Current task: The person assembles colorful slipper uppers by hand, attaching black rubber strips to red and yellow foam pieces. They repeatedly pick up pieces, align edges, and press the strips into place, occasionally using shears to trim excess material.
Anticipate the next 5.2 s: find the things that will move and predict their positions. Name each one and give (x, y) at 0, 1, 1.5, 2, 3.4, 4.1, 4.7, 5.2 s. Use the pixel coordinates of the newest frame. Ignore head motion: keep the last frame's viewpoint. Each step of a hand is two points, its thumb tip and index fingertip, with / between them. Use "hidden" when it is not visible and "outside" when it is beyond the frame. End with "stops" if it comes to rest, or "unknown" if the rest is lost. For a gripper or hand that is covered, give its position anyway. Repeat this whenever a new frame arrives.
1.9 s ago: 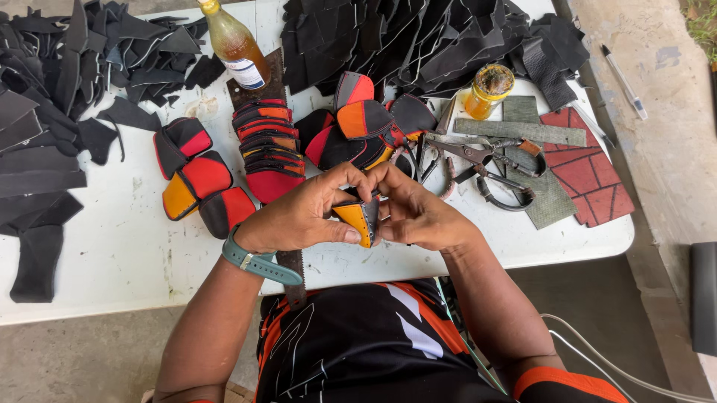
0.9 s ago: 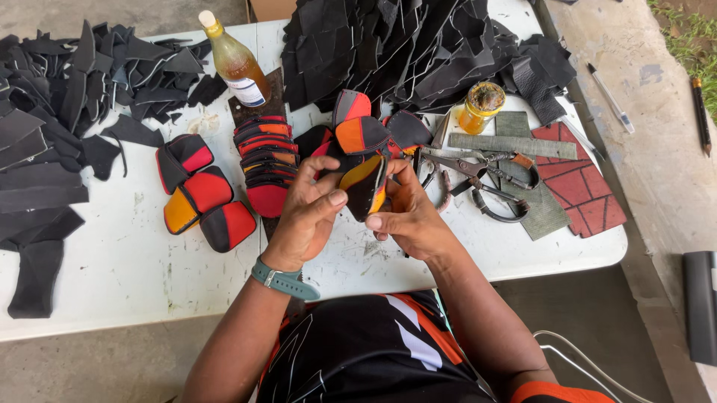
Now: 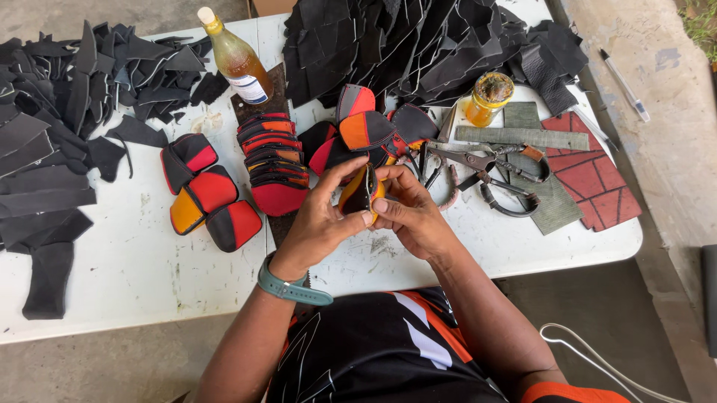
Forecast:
yellow and black slipper upper: (361, 193) (362, 196) (365, 200) (366, 204) (355, 240) (370, 251) (370, 239) (369, 244)
left hand: (366, 214)/(363, 161) (360, 195)/(359, 162) (363, 201)/(362, 165) (362, 199)/(363, 168) (349, 238)/(353, 232) (367, 254)/(361, 246) (367, 236)/(353, 231) (363, 244)/(354, 242)
right hand: (379, 203)/(376, 178) (379, 199)/(373, 183) (374, 204)/(371, 188) (377, 200)/(372, 193) (374, 256)/(369, 224) (380, 256)/(379, 243) (375, 236)/(390, 234) (374, 240)/(381, 239)

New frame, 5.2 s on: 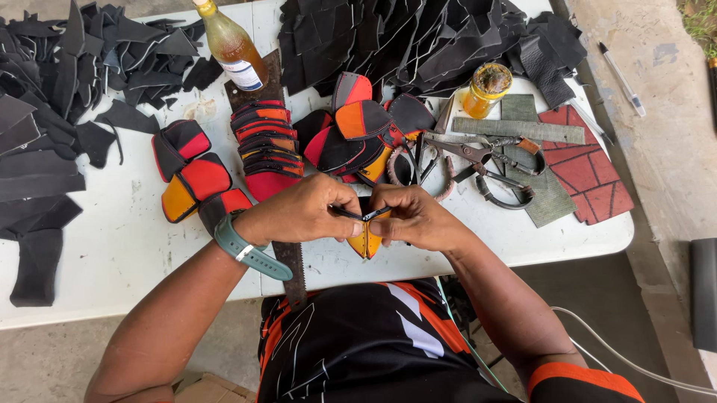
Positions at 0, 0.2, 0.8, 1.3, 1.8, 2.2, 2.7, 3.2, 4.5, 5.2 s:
yellow and black slipper upper: (365, 232) (366, 232) (362, 239) (365, 233) (357, 190) (352, 199) (354, 199) (355, 194) (356, 205) (353, 219)
left hand: (359, 231)/(350, 229) (362, 228)/(351, 230) (356, 243)/(356, 212) (361, 236)/(353, 208) (349, 201)/(347, 171) (352, 214)/(353, 174) (359, 215)/(355, 173) (358, 215)/(355, 172) (365, 232)/(360, 196) (357, 242)/(358, 211)
right hand: (371, 228)/(377, 226) (369, 228)/(383, 225) (371, 253)/(362, 245) (372, 242)/(371, 234) (377, 199)/(369, 162) (371, 209)/(354, 173) (369, 216)/(358, 172) (369, 219)/(359, 171) (366, 233)/(359, 189) (367, 241)/(358, 197)

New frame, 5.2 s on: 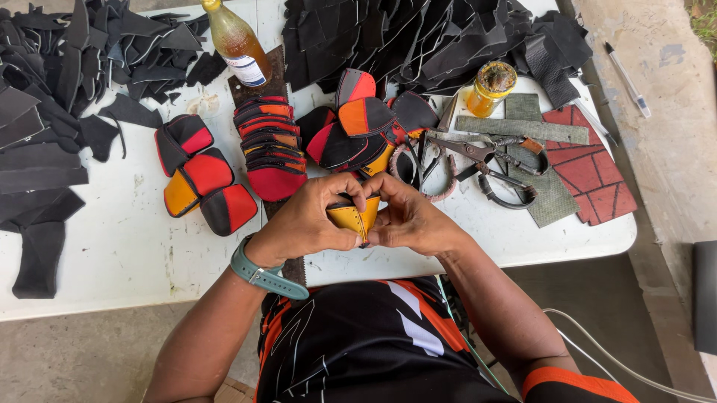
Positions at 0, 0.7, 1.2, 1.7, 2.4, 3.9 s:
yellow and black slipper upper: (355, 218) (364, 226) (366, 229) (363, 232) (350, 202) (359, 211)
left hand: (359, 242)/(360, 211) (361, 246)/(369, 206) (365, 242)/(366, 204) (360, 229)/(366, 197) (346, 204)/(351, 172) (364, 228)/(357, 190)
right hand: (369, 240)/(360, 197) (378, 241)/(359, 220) (375, 238)/(366, 226) (376, 222)/(373, 228) (372, 210)/(360, 176) (371, 241)/(364, 179)

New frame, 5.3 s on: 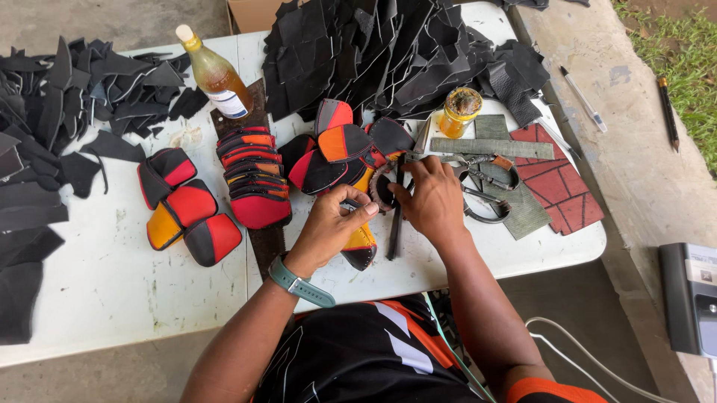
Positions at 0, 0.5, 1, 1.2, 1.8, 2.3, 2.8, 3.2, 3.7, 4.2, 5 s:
yellow and black slipper upper: (357, 243) (369, 236) (363, 227) (364, 234) (263, 238) (270, 223) (346, 204) (336, 190) (327, 189) (325, 191) (323, 197)
bunch of thin black rubber strips: (398, 209) (419, 209) (406, 224) (398, 232) (450, 191) (434, 213) stops
single black rubber strip with grey underside: hidden hidden hidden hidden (289, 181) (319, 201) (408, 191) (405, 201) (402, 212) (393, 220) (392, 210)
left hand: (375, 207)/(368, 203) (383, 200)/(372, 175) (378, 192)/(369, 179) (379, 201)/(370, 201) (271, 201)/(264, 201) (279, 187)/(274, 183) (325, 199)/(328, 180) (323, 204)/(316, 188) (295, 191)/(312, 187) (294, 197)/(311, 189) (324, 206)/(313, 194)
right hand: (398, 185)/(406, 174) (412, 173)/(416, 168) (388, 191)/(385, 184) (385, 194)/(384, 187) (433, 172)/(435, 142) (361, 224)/(351, 242) (402, 213)/(399, 206) (416, 209)/(419, 203) (357, 193)/(365, 186) (348, 196)/(357, 190) (353, 188)/(354, 184)

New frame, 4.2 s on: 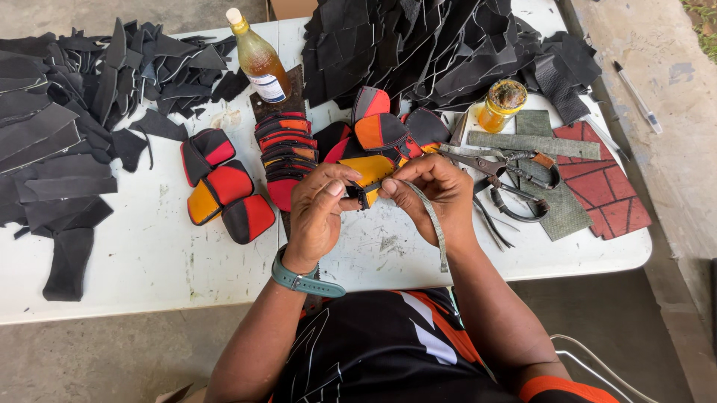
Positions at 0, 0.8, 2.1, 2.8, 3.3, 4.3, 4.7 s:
yellow and black slipper upper: (365, 179) (363, 185) (353, 190) (354, 191) (355, 197) (352, 201) (349, 210)
single black rubber strip with grey underside: (432, 213) (433, 203) (411, 182) (416, 189) (404, 188) (395, 192) (388, 194)
left hand: (335, 182)/(351, 176) (362, 194)/(352, 182) (352, 208)/(342, 183) (343, 216)/(329, 196) (344, 222)/(330, 200) (352, 216)/(333, 208) (350, 224)/(333, 204)
right hand: (388, 186)/(397, 180) (394, 177)/(396, 173) (376, 192)/(376, 187) (385, 203)/(387, 197) (380, 197)/(381, 191) stops

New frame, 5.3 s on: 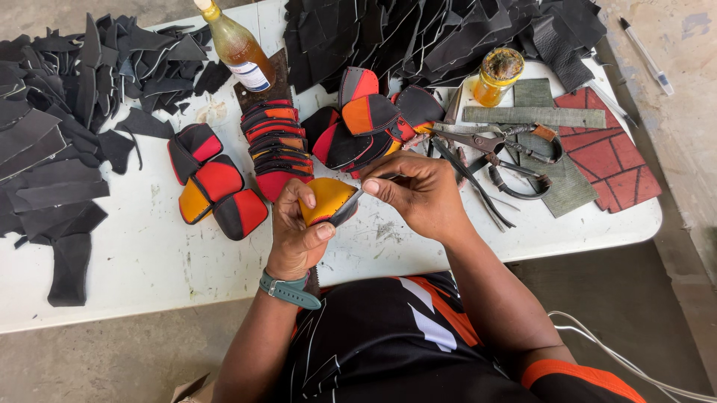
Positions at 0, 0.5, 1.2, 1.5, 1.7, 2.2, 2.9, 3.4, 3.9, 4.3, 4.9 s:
single black rubber strip with grey underside: (363, 189) (360, 189) (350, 195) (351, 186) (350, 186) (347, 185) (353, 186) (354, 190) (355, 190) (349, 202) (352, 202)
left hand: (329, 226)/(309, 202) (326, 231)/(309, 204) (344, 218)/(323, 175) (338, 228)/(323, 181) (336, 231)/(321, 182) (336, 231)/(319, 175) (339, 233)/(332, 172) (337, 236)/(330, 173) (337, 236)/(331, 173) (322, 250)/(330, 183) (310, 217)/(335, 174)
right hand: (365, 186)/(366, 182) (362, 187)/(362, 183) (352, 215)/(349, 203) (365, 207)/(367, 200) (367, 205)/(367, 201) (368, 213)/(370, 210) (371, 203)/(372, 201) (369, 203)/(370, 201) (369, 204)/(369, 199) (378, 203)/(364, 159) (365, 188)/(346, 161)

